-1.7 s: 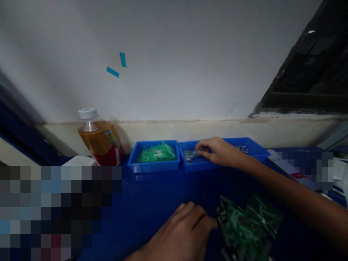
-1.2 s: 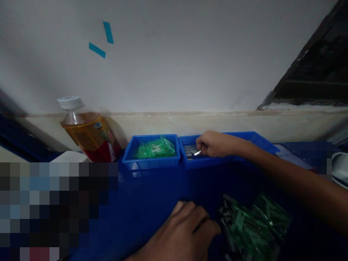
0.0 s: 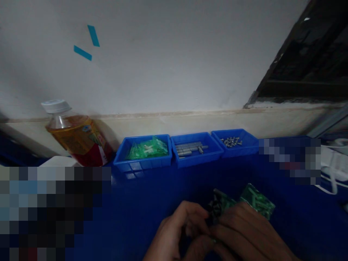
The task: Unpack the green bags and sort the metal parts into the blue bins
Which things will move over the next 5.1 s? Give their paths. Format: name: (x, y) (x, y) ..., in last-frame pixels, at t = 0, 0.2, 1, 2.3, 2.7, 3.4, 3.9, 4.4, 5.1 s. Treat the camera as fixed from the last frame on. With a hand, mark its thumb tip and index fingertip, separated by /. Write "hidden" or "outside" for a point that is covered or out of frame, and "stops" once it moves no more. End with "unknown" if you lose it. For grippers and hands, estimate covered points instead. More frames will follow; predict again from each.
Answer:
small metal fitting: (213, 239) (209, 235) (213, 242) (229, 135) hidden hidden hidden hidden hidden
silver metal rod: hidden hidden hidden (224, 259) (217, 252) (219, 243) (221, 248) stops
left hand: (207, 240)/(209, 224) (208, 243)/(208, 229) (204, 250)/(211, 247) (203, 253)/(227, 249) (204, 251)/(213, 254) (208, 244)/(213, 245) (209, 247)/(215, 255) (206, 248)/(215, 253) (210, 246)/(215, 251)

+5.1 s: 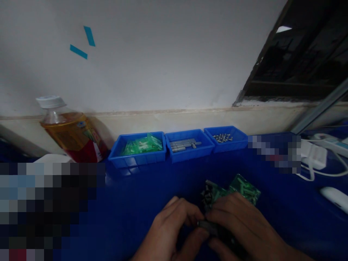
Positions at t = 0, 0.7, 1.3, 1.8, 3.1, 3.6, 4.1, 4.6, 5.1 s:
silver metal rod: (208, 228) (191, 143) (191, 144) hidden hidden hidden hidden hidden hidden
small metal fitting: hidden hidden (201, 227) (201, 223) (205, 201) hidden hidden hidden hidden
silver metal rod: hidden hidden hidden hidden hidden hidden (214, 239) (208, 228) (203, 227)
left hand: (200, 227)/(203, 230) (209, 254)/(214, 236) (197, 233)/(197, 231) (205, 226)/(197, 233) (200, 222)/(201, 232) (210, 255)/(214, 231) (199, 240)/(202, 239) (192, 238)/(201, 232) (202, 231)/(197, 235)
right hand: (214, 230)/(208, 224) (193, 143)/(192, 145) (190, 144)/(193, 146) (214, 231)/(204, 232) (217, 197)/(211, 195) (217, 163)/(216, 162) (217, 237)/(213, 240) (220, 233)/(207, 236) (213, 235)/(205, 233)

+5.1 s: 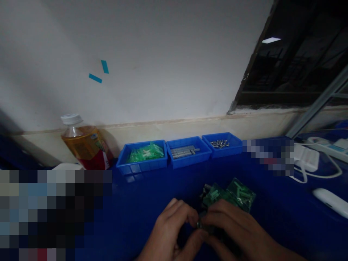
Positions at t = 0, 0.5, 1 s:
silver metal rod: (201, 225) (199, 158) (196, 151)
left hand: (201, 229)/(197, 233) (200, 236)/(202, 228) (198, 237)/(201, 231)
right hand: (210, 232)/(203, 229) (204, 163)/(200, 163) (201, 150)/(198, 153)

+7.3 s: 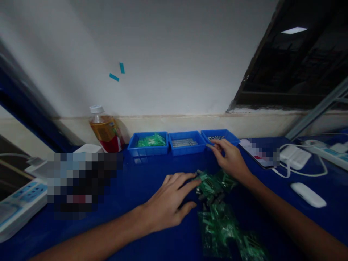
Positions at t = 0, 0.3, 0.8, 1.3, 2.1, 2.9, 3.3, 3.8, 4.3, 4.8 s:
silver metal rod: (210, 146) (209, 144) (180, 143) hidden hidden hidden hidden hidden hidden hidden
small metal fitting: hidden hidden (189, 194) (186, 191) (187, 186) hidden hidden hidden hidden hidden
left hand: (193, 204)/(201, 183) (192, 204)/(197, 200) (187, 198)/(193, 194) (181, 197)/(191, 194) (182, 185)/(183, 171) (202, 199)/(195, 185) (196, 182)/(198, 177) (199, 179)/(198, 171) (199, 179)/(198, 173) (197, 178)/(198, 180)
right hand: (211, 149)/(208, 146) (210, 145)/(207, 144) (184, 143)/(182, 145) (177, 148)/(178, 146) (191, 190)/(185, 187) (222, 152)/(222, 147) (206, 185)/(202, 179) (203, 184)/(200, 182) (204, 184)/(200, 182) (204, 182)/(202, 180)

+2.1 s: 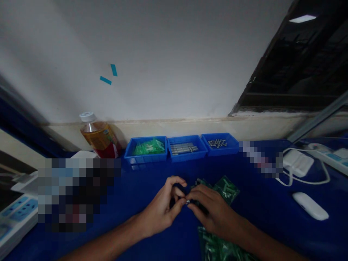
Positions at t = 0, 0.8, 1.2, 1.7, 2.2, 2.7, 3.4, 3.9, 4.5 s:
small metal fitting: hidden hidden (198, 191) (200, 195) (201, 194) (201, 193) (220, 166) (220, 141) hidden
small metal fitting: hidden hidden hidden (199, 177) (199, 177) (199, 177) (199, 177) (194, 179) (193, 190)
left hand: (183, 200)/(184, 185) (203, 214)/(195, 197) (197, 195)/(199, 189) (201, 195)/(199, 185) (201, 194)/(199, 186) (199, 193)/(199, 194) (191, 192)/(199, 182) (186, 182)/(193, 176) (190, 187)/(191, 183)
right hand: (192, 205)/(186, 203) (225, 162)/(225, 157) (208, 200)/(203, 194) (205, 199)/(202, 197) (205, 198)/(201, 196) (205, 197)/(203, 195) (222, 167)/(223, 168) (221, 141)/(222, 139) (199, 195)/(196, 190)

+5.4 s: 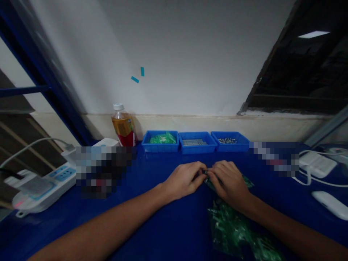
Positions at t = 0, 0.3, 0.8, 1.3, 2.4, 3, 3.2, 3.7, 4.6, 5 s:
small metal fitting: (206, 173) (209, 171) (217, 176) (233, 139) hidden hidden hidden hidden hidden hidden
small metal fitting: hidden hidden hidden (207, 176) (209, 174) (210, 177) (209, 179) (210, 175) (206, 167) (204, 168)
left hand: (205, 177)/(207, 174) (206, 173)/(206, 174) (207, 176)/(206, 180) (204, 179)/(208, 178) (208, 174)/(205, 176) (209, 183)/(211, 176) (210, 183)/(209, 180) (209, 182)/(209, 179) (205, 173)/(206, 173) (203, 171)/(202, 164)
right hand: (210, 174)/(209, 177) (211, 175)/(208, 172) (216, 172)/(214, 172) (231, 137)/(233, 138) (213, 179)/(211, 176) (215, 179)/(215, 182) (215, 180)/(214, 182) (215, 179)/(213, 177) (209, 173)/(205, 168) (206, 177)/(205, 174)

